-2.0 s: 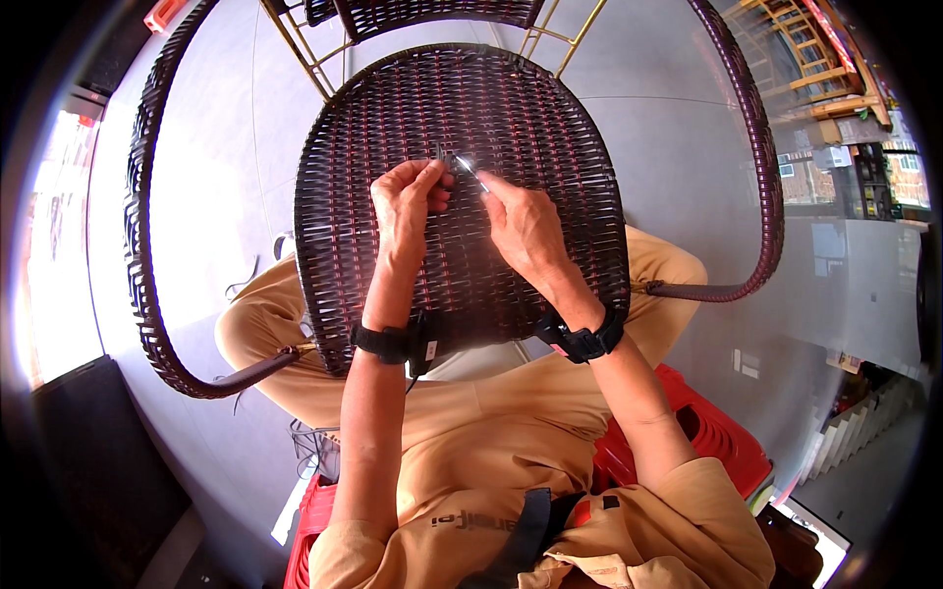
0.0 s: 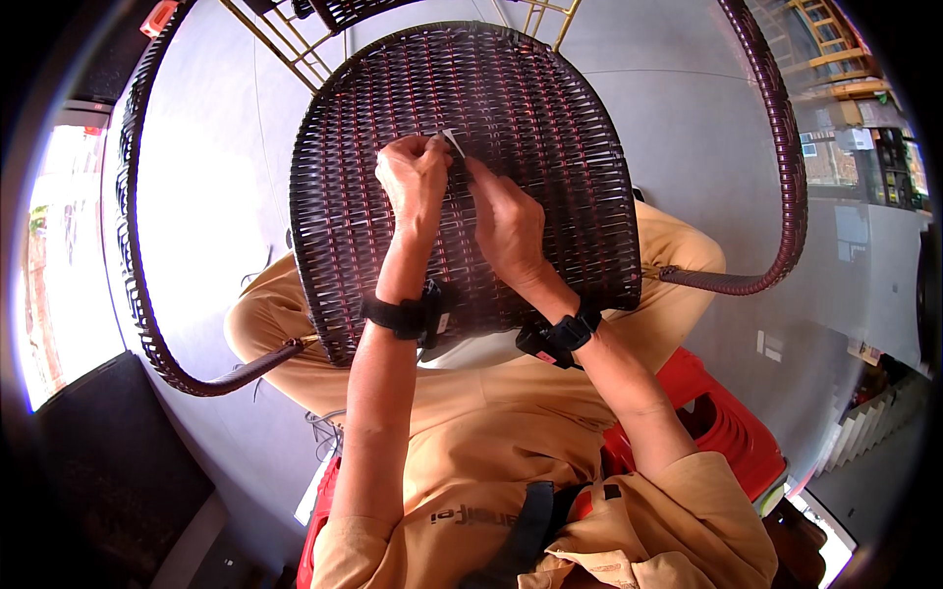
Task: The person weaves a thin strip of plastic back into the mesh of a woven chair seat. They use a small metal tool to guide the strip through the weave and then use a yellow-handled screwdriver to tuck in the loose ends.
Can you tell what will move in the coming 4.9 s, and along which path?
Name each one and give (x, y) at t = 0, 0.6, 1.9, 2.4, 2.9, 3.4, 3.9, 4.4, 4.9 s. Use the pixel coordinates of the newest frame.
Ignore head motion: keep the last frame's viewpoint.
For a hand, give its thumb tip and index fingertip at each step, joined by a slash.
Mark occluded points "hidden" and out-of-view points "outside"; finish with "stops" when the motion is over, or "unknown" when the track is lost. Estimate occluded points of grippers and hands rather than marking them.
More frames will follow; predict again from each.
small metal weaving tool: (458, 150) (463, 154) (467, 142) (458, 143) (458, 141) (458, 142) (457, 142) (477, 133) (466, 136)
right hand: (475, 185)/(472, 157) (480, 184)/(476, 162) (480, 151)/(477, 141) (475, 179)/(469, 146) (476, 179)/(471, 148) (475, 175)/(471, 149) (475, 176)/(472, 152) (488, 145)/(486, 130) (478, 149)/(473, 135)

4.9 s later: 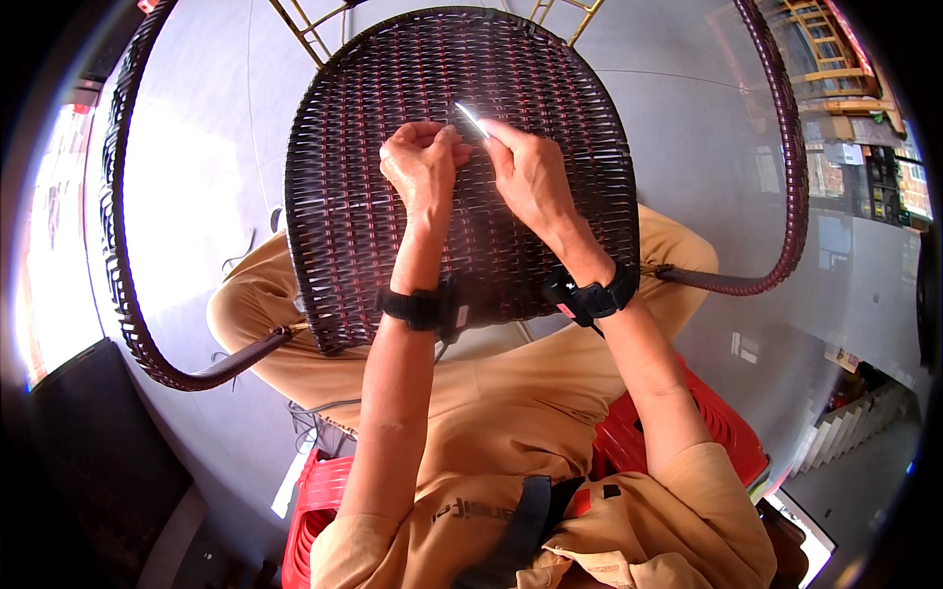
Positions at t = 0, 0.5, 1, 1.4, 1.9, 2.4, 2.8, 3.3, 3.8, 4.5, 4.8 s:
left hand: (451, 125)/(447, 127) (451, 125)/(447, 125) (450, 120)/(445, 122) (454, 117)/(450, 119) (450, 113)/(445, 117) (452, 121)/(447, 121) (449, 120)/(446, 120) (453, 119)/(448, 118) (454, 119)/(448, 122) (454, 122)/(446, 110) (452, 125)/(447, 101)

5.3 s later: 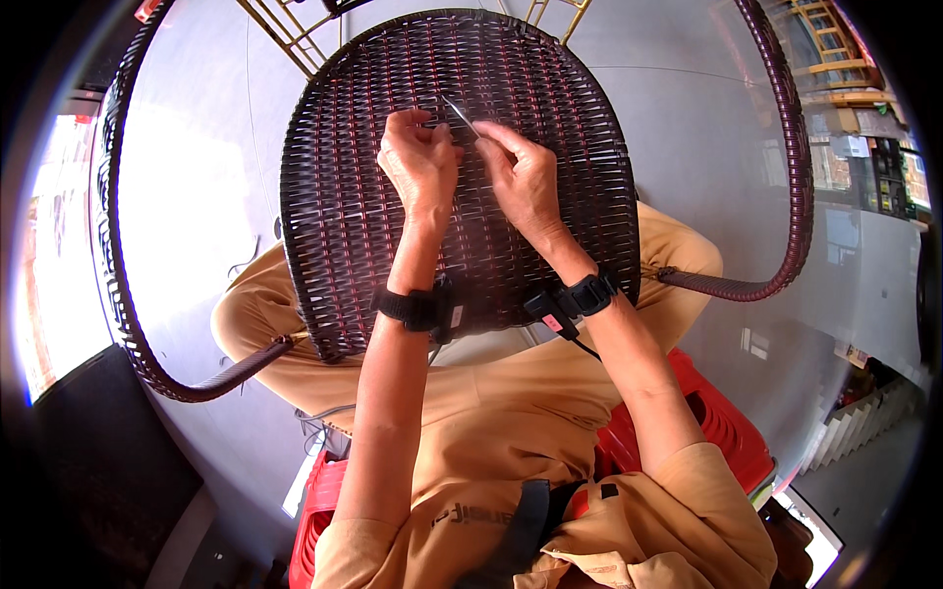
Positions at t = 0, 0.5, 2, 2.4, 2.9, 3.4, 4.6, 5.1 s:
small metal weaving tool: (464, 119) (465, 122) (463, 118) (463, 119) (463, 119) (461, 120) (496, 155) (495, 150)
thin dark plastic strip: (438, 118) (437, 117) (439, 118) (439, 119) (439, 116) (438, 111) (425, 112) (422, 105)
left hand: (442, 123)/(428, 114) (435, 125)/(432, 102) (442, 130)/(434, 141) (444, 128)/(434, 139) (444, 126)/(435, 136) (445, 127)/(438, 132) (419, 87)/(424, 88) (415, 86)/(416, 82)
right hand: (479, 141)/(478, 121) (478, 142)/(478, 122) (473, 141)/(475, 121) (474, 141)/(476, 122) (475, 142)/(477, 122) (477, 143)/(475, 125) (508, 189)/(510, 163) (505, 187)/(511, 168)

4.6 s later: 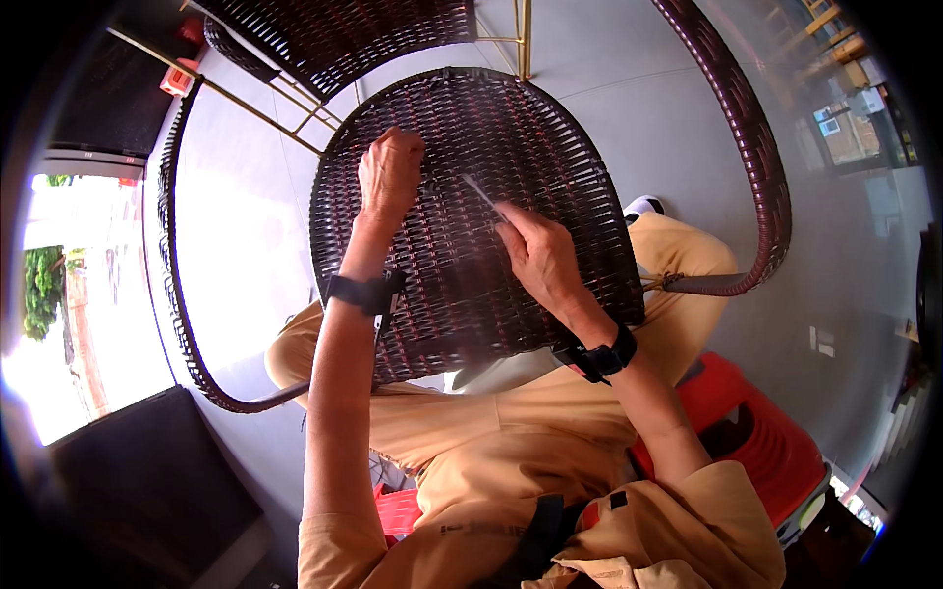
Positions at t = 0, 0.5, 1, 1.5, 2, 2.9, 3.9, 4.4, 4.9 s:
small metal weaving tool: (485, 197) (482, 193) (485, 193) (486, 193) (492, 194) (495, 195) (457, 158) (453, 161) (453, 165)
thin dark plastic strip: (424, 168) (422, 162) (417, 141) (422, 139) (429, 150) (414, 121) (420, 153) stops
left hand: (415, 147)/(420, 147) (412, 146)/(413, 143) (401, 112)/(398, 109) (414, 131)/(418, 126) (415, 121)/(426, 124) (396, 72)/(400, 74) (419, 160)/(432, 160) stops
right hand: (501, 226)/(499, 203) (497, 225)/(499, 207) (500, 224)/(500, 204) (504, 223)/(502, 204) (509, 222)/(507, 203) (510, 227)/(511, 210) (473, 168)/(466, 152) (469, 164)/(464, 153) (467, 182)/(465, 168)

